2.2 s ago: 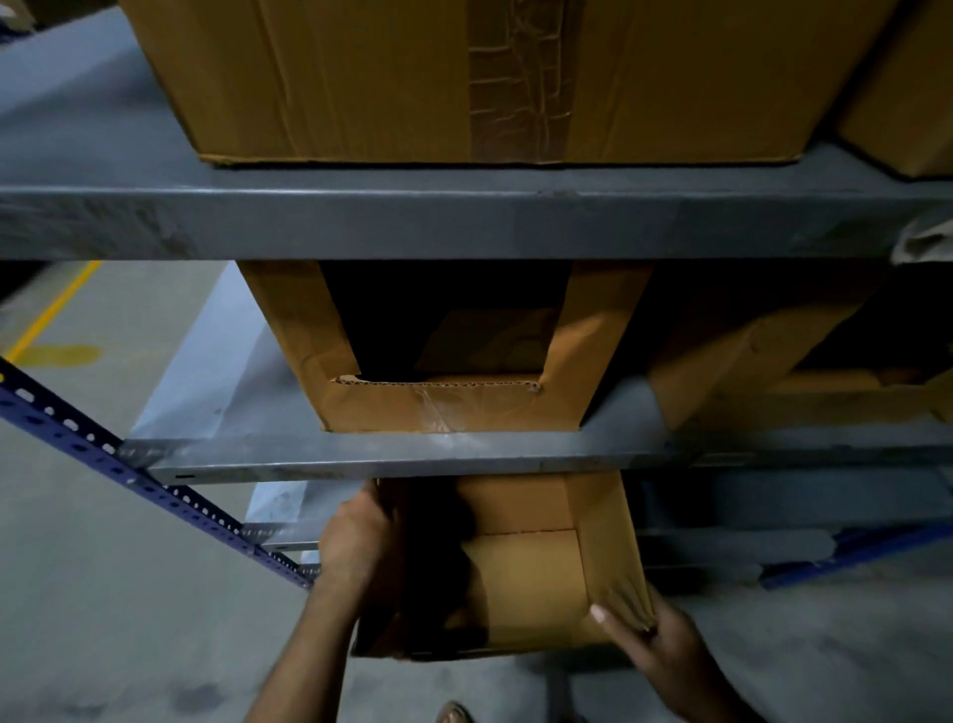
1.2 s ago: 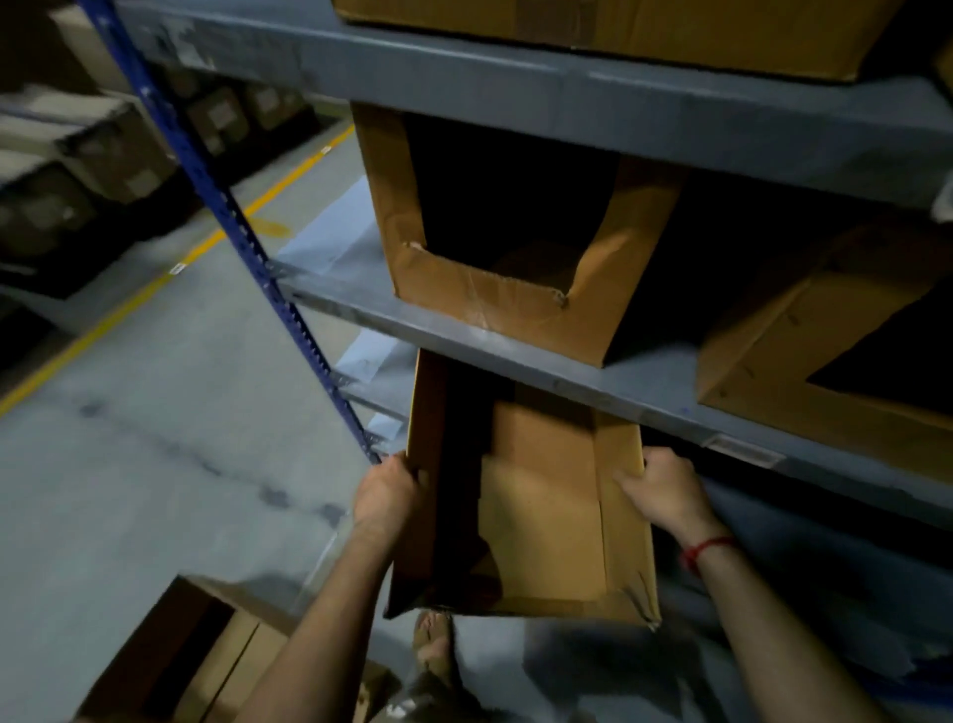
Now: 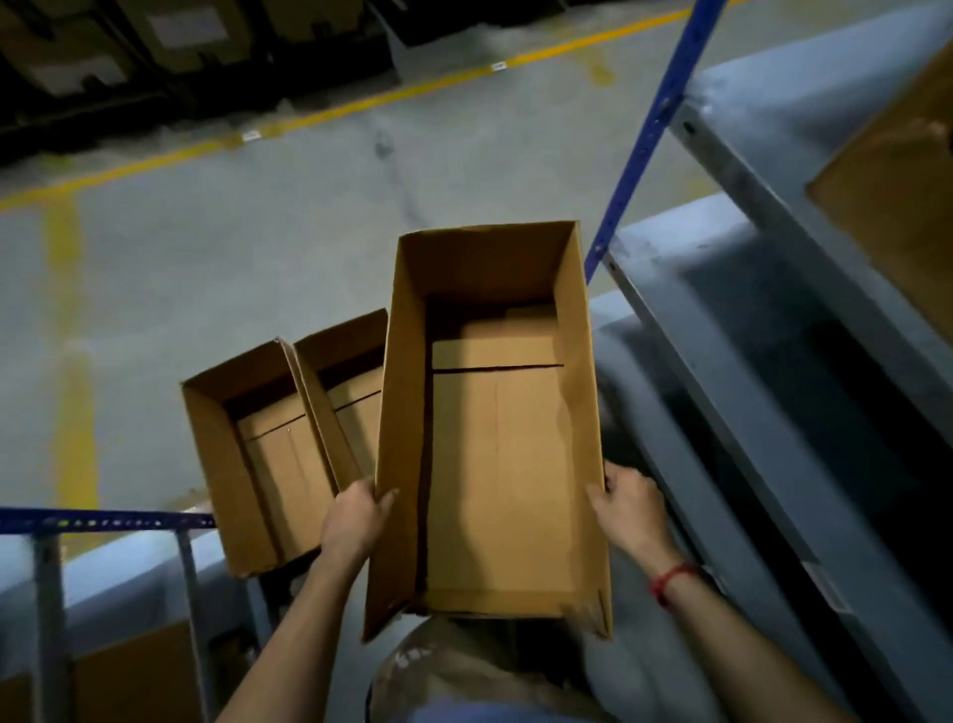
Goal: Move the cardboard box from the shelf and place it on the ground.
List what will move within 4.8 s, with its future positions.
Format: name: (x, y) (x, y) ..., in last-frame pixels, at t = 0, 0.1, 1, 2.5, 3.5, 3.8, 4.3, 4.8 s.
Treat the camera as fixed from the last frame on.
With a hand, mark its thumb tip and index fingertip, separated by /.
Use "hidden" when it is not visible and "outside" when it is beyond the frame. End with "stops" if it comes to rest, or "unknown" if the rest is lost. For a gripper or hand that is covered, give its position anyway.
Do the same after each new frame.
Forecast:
open brown cardboard box: (491, 432) (483, 424) (496, 364) (464, 378) stops
left hand: (394, 488)/(390, 488) (392, 475)/(388, 478) (440, 422)/(420, 387) (449, 359)/(431, 327) (744, 444)/(739, 378) outside outside unknown
right hand: (590, 485)/(585, 484) (572, 455)/(568, 457) (543, 357)/(537, 356) (502, 335)/(515, 312) (820, 465)/(871, 423) outside outside unknown

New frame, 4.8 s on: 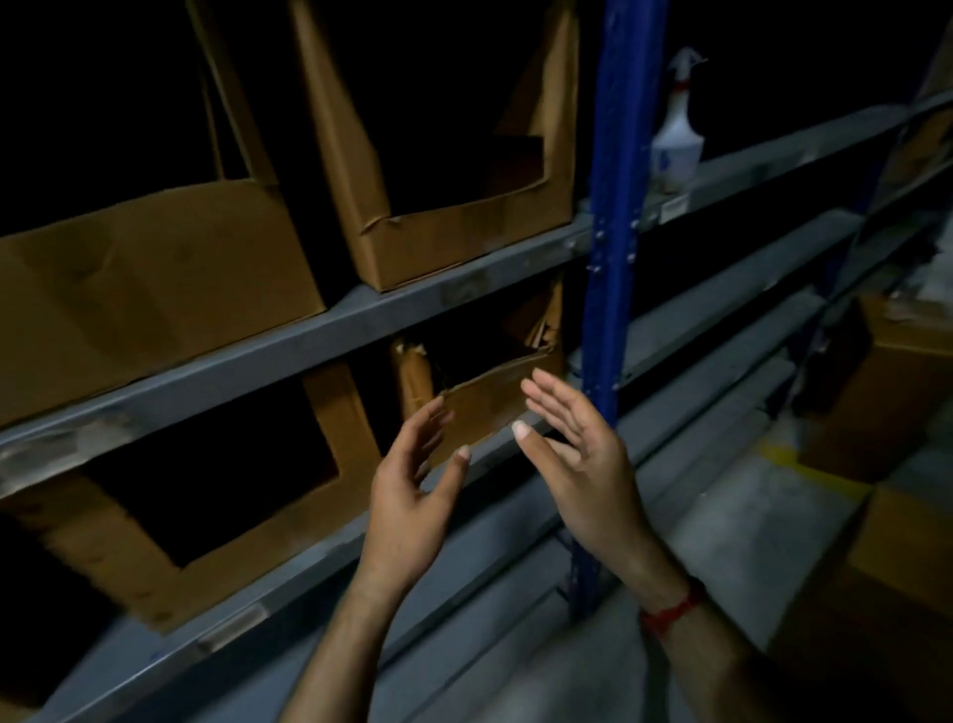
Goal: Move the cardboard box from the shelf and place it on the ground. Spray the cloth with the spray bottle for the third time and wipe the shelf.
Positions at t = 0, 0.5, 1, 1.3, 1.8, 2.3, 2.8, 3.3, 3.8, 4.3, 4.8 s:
white spray bottle with red nozzle: (677, 137) (677, 137) (677, 137) (677, 137) (670, 133) (693, 130) (675, 256) (657, 427) (660, 425) (678, 376) (736, 250)
crumpled grey cloth: hidden (674, 176) (674, 176) (674, 176) (661, 185) (662, 186) (603, 317) (521, 459) (529, 450) (553, 374) (622, 226)
left hand: (464, 451)/(444, 395) (653, 284)/(626, 233) (709, 196)/(679, 155) (711, 170)/(656, 133) (671, 174)/(645, 162) (673, 188)/(658, 155) (625, 294)/(609, 297) (525, 451)/(519, 423) (531, 445)/(522, 422) (566, 358)/(544, 342) (637, 210)/(615, 196)
right hand: (519, 430)/(537, 372) (723, 264)/(735, 208) (726, 177)/(749, 137) (709, 162)/(733, 126) (666, 104)/(684, 78) (689, 84)/(669, 86) (648, 176)/(632, 207) (592, 398)/(606, 434) (592, 404)/(618, 433) (617, 336)/(625, 373) (707, 174)/(673, 208)

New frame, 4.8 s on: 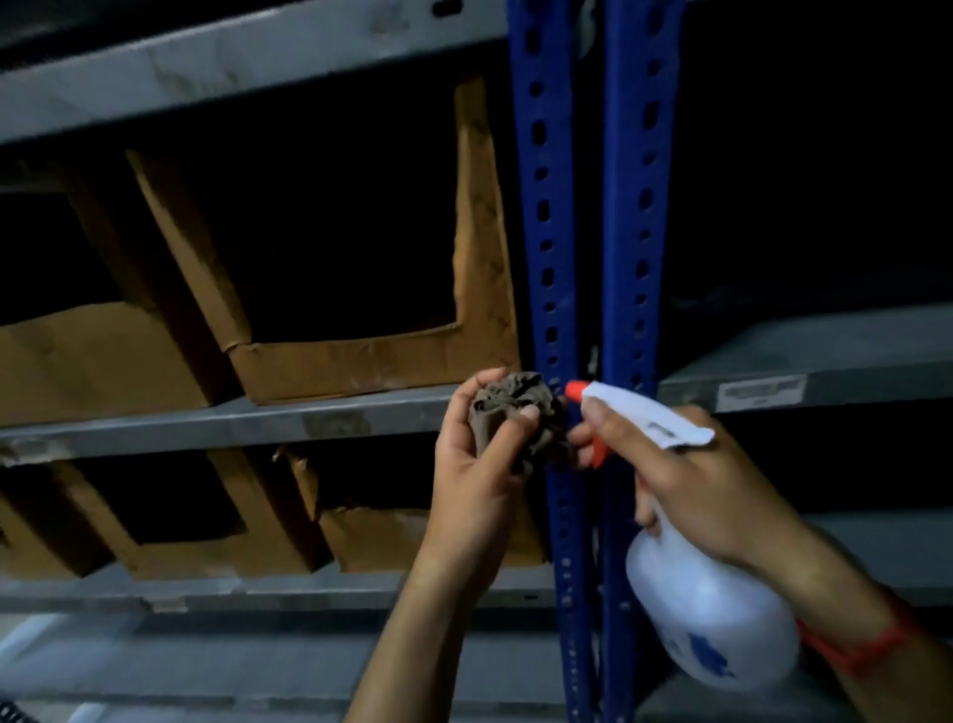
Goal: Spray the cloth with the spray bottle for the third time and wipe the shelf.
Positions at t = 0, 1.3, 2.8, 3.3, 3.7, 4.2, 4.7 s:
white spray bottle with red nozzle: (689, 552) (775, 230) hidden hidden hidden hidden hidden
crumpled grey cloth: (520, 420) (518, 503) (544, 626) (558, 699) (543, 646) (556, 712) (544, 672)
left hand: (529, 409)/(510, 376) (538, 499)/(513, 468) (565, 709)/(563, 633) (574, 713)/(581, 671) (577, 711)/(579, 676) (576, 708)/(585, 659) (577, 716)/(581, 662)
right hand: (595, 404)/(567, 429) (738, 183)/(799, 159) (571, 615)/(558, 601) (579, 684)/(579, 670) (576, 608)/(572, 594) (586, 704)/(574, 675) (587, 640)/(570, 618)

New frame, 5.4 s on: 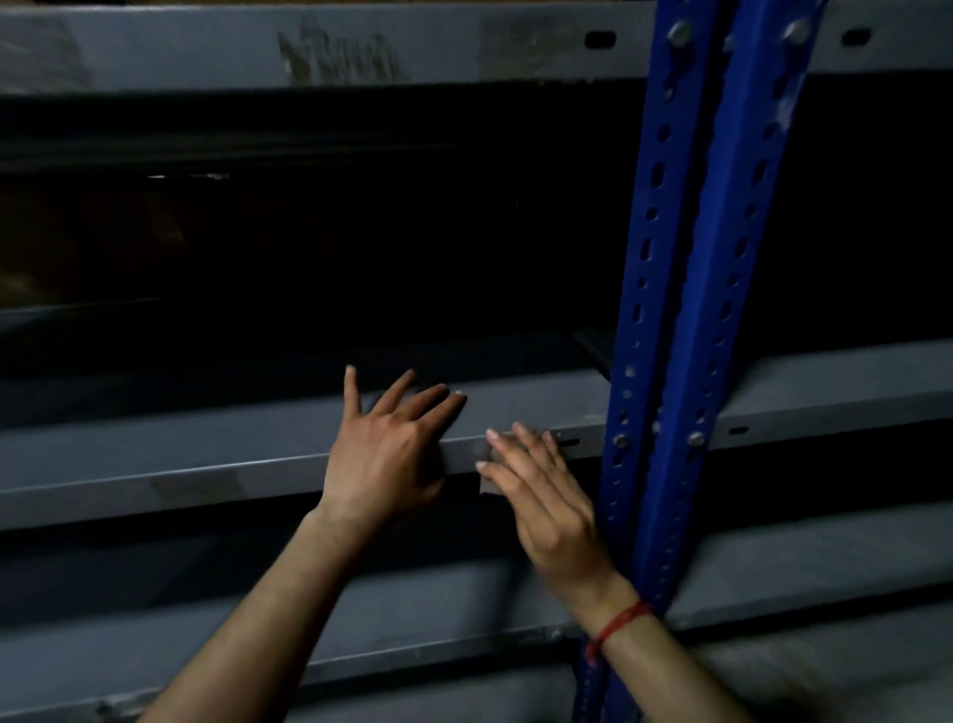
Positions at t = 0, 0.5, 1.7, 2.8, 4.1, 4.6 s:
crumpled grey cloth: (506, 465) (537, 448) (364, 471) (152, 503) hidden outside
left hand: (442, 494)/(449, 399) (431, 487)/(441, 385) (272, 472)/(284, 409) (89, 511)/(85, 451) outside outside
right hand: (523, 470)/(492, 452) (543, 461)/(537, 423) (386, 481)/(345, 449) (182, 515)/(127, 476) outside outside

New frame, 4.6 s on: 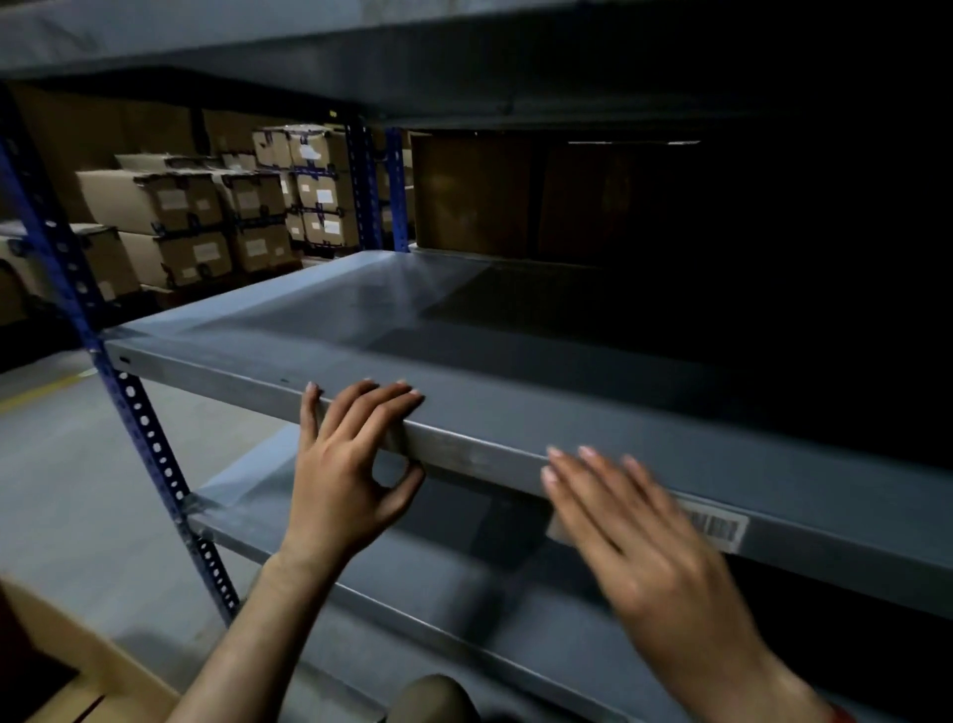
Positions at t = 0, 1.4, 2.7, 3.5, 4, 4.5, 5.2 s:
crumpled grey cloth: (573, 519) (366, 422) (187, 375) (17, 255) (43, 279) outside (163, 334)
left hand: (420, 460)/(416, 393) (356, 426)/(355, 388) (198, 367)/(157, 363) (17, 248)/(4, 239) (55, 289)/(18, 261) (5, 119)/outside (191, 325)/(116, 254)
right hand: (604, 501)/(564, 458) (364, 434)/(354, 348) (235, 383)/(250, 381) (191, 417)/(212, 356) (227, 469)/(243, 405) (201, 415)/(223, 359) (192, 336)/(167, 295)

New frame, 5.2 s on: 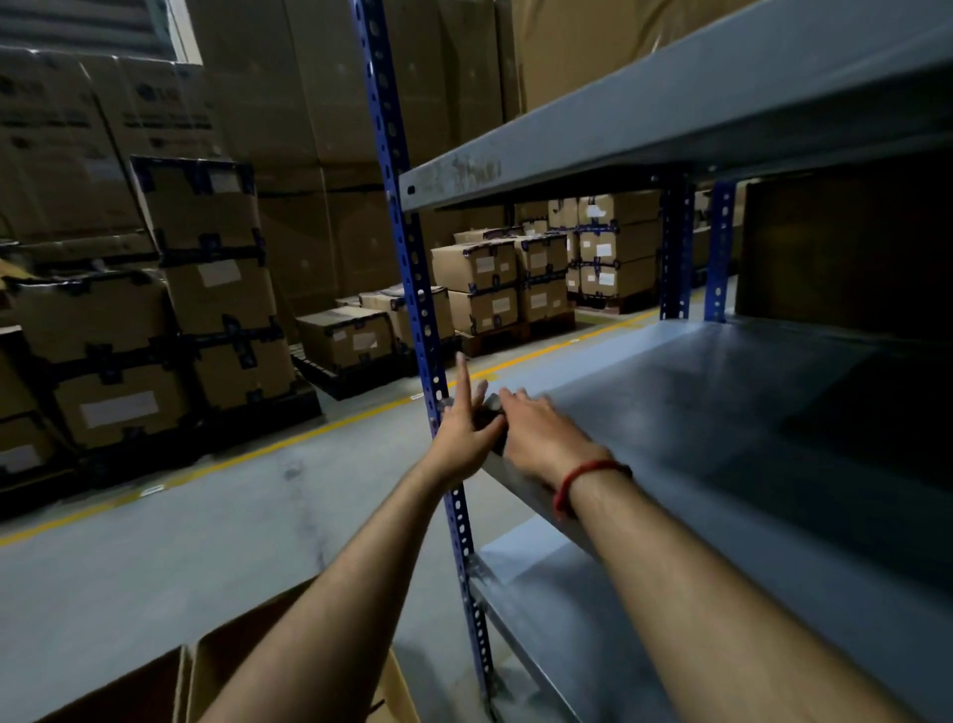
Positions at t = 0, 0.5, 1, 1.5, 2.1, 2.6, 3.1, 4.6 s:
crumpled grey cloth: (488, 422) (458, 396) (493, 381) (564, 361) (633, 349) (665, 336) stops
left hand: (511, 415)/(466, 346) (459, 398)/(420, 379) (472, 415)/(435, 389) (466, 409)/(423, 375) (509, 394)/(515, 365) (535, 386)/(536, 357) (543, 393)/(537, 348) (534, 392)/(541, 360)
right hand: (512, 429)/(496, 383) (455, 412)/(441, 392) (492, 380)/(487, 375) (578, 357)/(584, 357) (643, 344)/(647, 349) (664, 337)/(683, 341) (670, 332)/(679, 334) (682, 334)/(700, 341)

